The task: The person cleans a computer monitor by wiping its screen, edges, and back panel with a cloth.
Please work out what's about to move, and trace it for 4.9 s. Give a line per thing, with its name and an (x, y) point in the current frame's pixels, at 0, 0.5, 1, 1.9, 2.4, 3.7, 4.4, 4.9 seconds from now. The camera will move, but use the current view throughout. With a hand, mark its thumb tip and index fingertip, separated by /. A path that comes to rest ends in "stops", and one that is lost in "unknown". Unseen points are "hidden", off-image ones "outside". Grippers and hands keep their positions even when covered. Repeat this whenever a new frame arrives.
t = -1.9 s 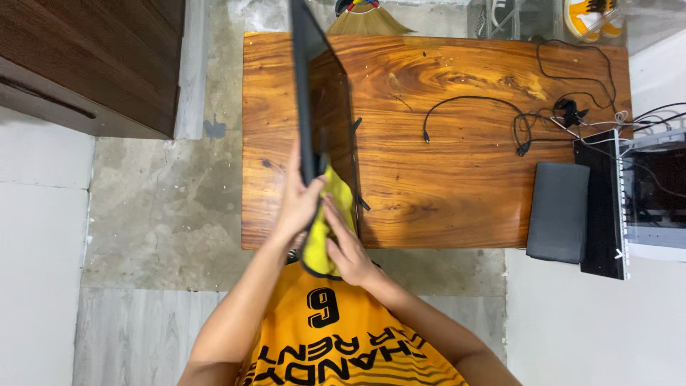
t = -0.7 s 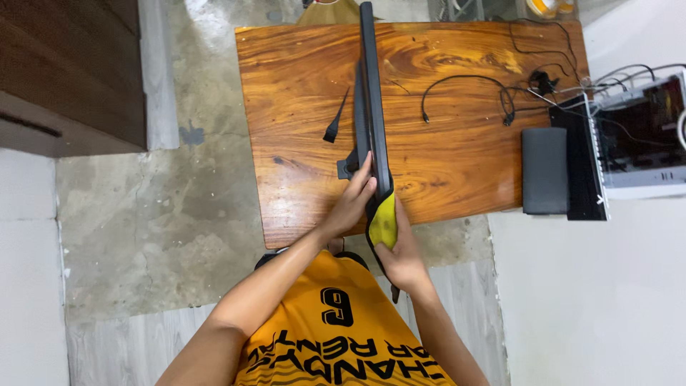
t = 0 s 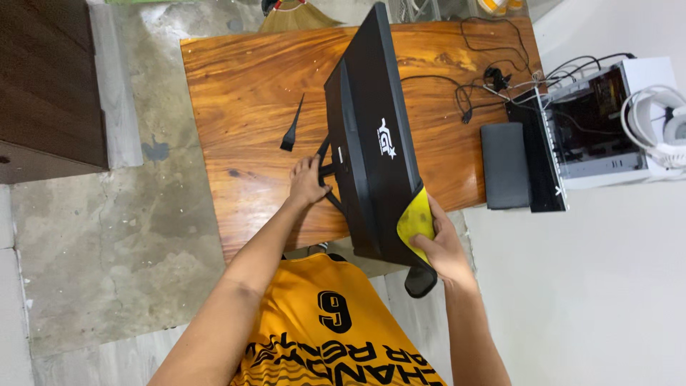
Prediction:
black computer monitor: (372, 145) (388, 139) (357, 148) (353, 158) (358, 165) (337, 179) stops
yellow and grey cloth: (416, 225) (456, 215) (440, 210) (428, 215) (430, 219) (399, 229) stops
left hand: (330, 188)/(315, 156) (327, 169)/(324, 158) (295, 173)/(291, 162) (304, 150)/(291, 166) (316, 134)/(302, 144) (307, 153)/(277, 157) (311, 194)/(300, 201) (294, 179)/(295, 186)
right hand: (413, 239)/(414, 190) (457, 226)/(453, 182) (440, 222)/(433, 179) (429, 225)/(422, 187) (429, 225)/(425, 195) (395, 212)/(389, 211) (395, 210)/(393, 209) (398, 211)/(393, 217)

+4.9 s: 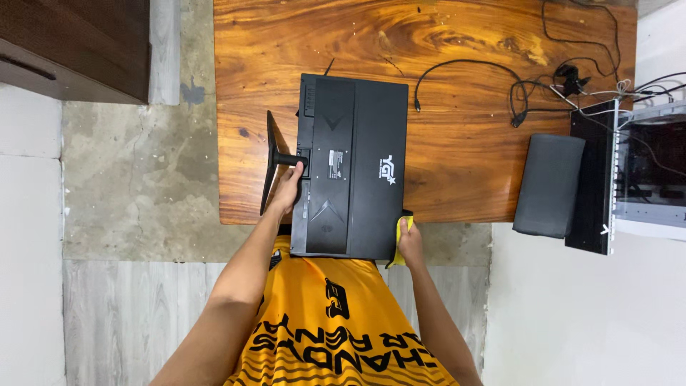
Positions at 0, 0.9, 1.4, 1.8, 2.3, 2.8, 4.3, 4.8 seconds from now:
yellow and grey cloth: (402, 238) (380, 199) (372, 207) (371, 193) (361, 124) (323, 112) (314, 88) (340, 150)
left hand: (300, 165)/(302, 169) (301, 167)/(304, 171) (302, 168)/(298, 172) (303, 171)/(302, 170) (311, 183)/(303, 171) (313, 182)/(305, 170) (310, 185)/(302, 175) (310, 188)/(301, 175)
right hand: (404, 220)/(398, 223) (364, 209)/(369, 183) (352, 223)/(354, 197) (356, 200)/(357, 179) (333, 126)/(335, 100) (319, 156)/(313, 148) (303, 114)/(298, 87) (335, 166)/(347, 143)

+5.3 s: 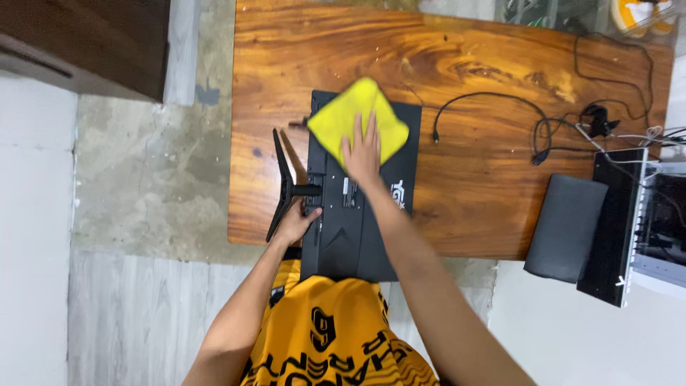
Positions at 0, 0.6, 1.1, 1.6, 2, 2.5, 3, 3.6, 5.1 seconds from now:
yellow and grey cloth: (358, 124) (335, 227) (330, 239) (325, 241) (355, 252) (337, 231) (348, 172) (383, 239) (393, 216)
left hand: (320, 210)/(312, 194) (305, 203)/(314, 197) (305, 199)/(313, 195) (305, 199)/(309, 194) (304, 199)/(314, 195) (304, 198)/(311, 193) (305, 197)/(310, 192) (315, 204)/(316, 198) (322, 205)/(320, 190)
right hand: (344, 137)/(360, 112) (326, 261)/(330, 246) (318, 267)/(316, 247) (318, 268)/(309, 247) (359, 280)/(348, 268) (324, 260)/(326, 231) (327, 190)/(334, 162) (368, 256)/(372, 234) (377, 236)/(385, 213)

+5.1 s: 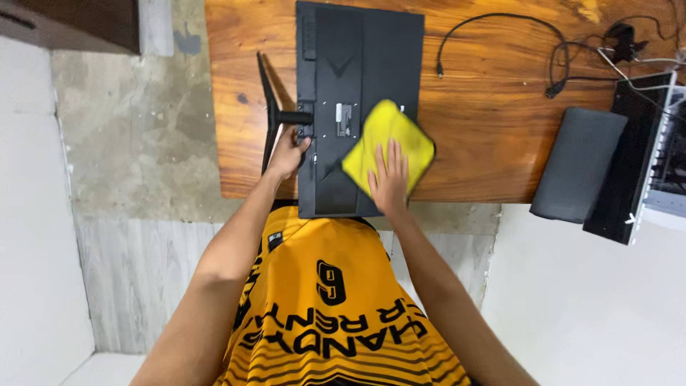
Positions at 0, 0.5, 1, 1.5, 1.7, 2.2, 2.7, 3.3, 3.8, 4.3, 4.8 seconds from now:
black computer monitor: (356, 113) (357, 117) (353, 113) (343, 114) (343, 111) (344, 103) (343, 106) (343, 112) (344, 111) (345, 117) (349, 116)
yellow and grey cloth: (388, 150) (332, 177) (326, 176) (313, 153) (331, 98) (297, 98) (300, 98) (339, 113) (325, 57) (307, 24) (348, 79)
left hand: (310, 141)/(308, 125) (310, 140)/(306, 128) (306, 140)/(303, 128) (281, 128)/(300, 127) (281, 124)/(298, 124) (284, 118)/(295, 119) (286, 123)/(294, 117) (282, 129)/(295, 129) (284, 130)/(293, 131) stops
right hand: (370, 172)/(379, 146) (314, 204)/(312, 178) (311, 206)/(317, 171) (300, 185)/(294, 152) (309, 119)/(322, 87) (292, 103)/(284, 87) (288, 109)/(283, 104) (319, 118)/(337, 97) (301, 85)/(328, 36) (281, 47)/(277, 12) (336, 85)/(358, 56)

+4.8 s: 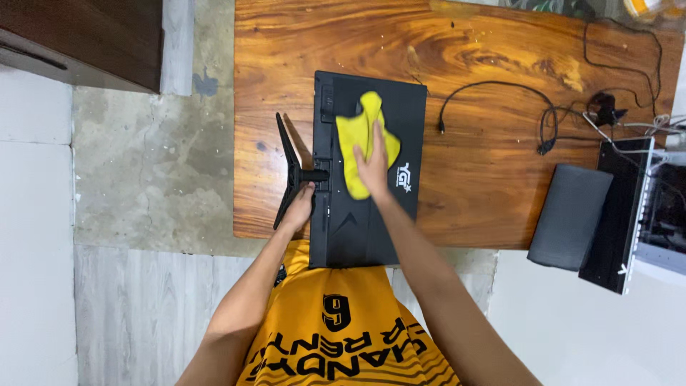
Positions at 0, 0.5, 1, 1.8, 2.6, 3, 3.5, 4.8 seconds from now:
black computer monitor: (364, 172) (361, 174) (357, 175) (366, 184) (413, 177) (396, 169) (342, 166) (270, 217)
yellow and grey cloth: (367, 143) (381, 232) (401, 205) (406, 255) (449, 284) (439, 282) (374, 297) (280, 339)
left hand: (310, 183)/(309, 182) (307, 186)/(308, 181) (310, 185)/(310, 179) (329, 192)/(320, 193) (357, 187)/(358, 181) (342, 181)/(348, 176) (300, 178)/(324, 178) (304, 206)/(255, 159)
right hand: (356, 147)/(376, 123) (363, 246)/(375, 221) (403, 192)/(419, 186) (412, 249)/(413, 249) (452, 278)/(468, 274) (440, 276)/(459, 269) (369, 295)/(385, 282) (297, 335)/(290, 304)

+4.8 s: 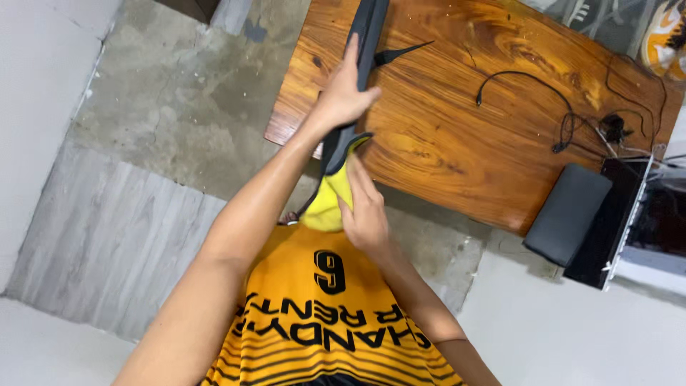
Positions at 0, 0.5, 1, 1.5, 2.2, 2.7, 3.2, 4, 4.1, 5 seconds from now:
black computer monitor: (357, 75) (316, 99) (316, 95) (308, 95) (301, 96) (302, 93) (305, 87) (312, 73) (317, 69) (311, 72)
yellow and grey cloth: (331, 193) (424, 148) (368, 143) (364, 160) (350, 173) (348, 174) (346, 160) (370, 108) (393, 81) (395, 47)
left hand: (375, 91)/(351, 29) (299, 94)/(289, 26) (293, 76)/(277, 46) (266, 79)/(251, 66) (259, 76)/(250, 33) (261, 79)/(245, 29) (258, 78)/(248, 31) (267, 80)/(256, 28) (273, 75)/(263, 22) (270, 75)/(254, 23)
right hand: (347, 194)/(354, 157) (457, 128)/(435, 124) (346, 161)/(339, 155) (357, 162)/(344, 141) (348, 159)/(347, 153) (346, 159)/(346, 156) (344, 121)/(345, 121) (377, 70)/(379, 76) (396, 56)/(396, 63) (410, 26)/(406, 28)

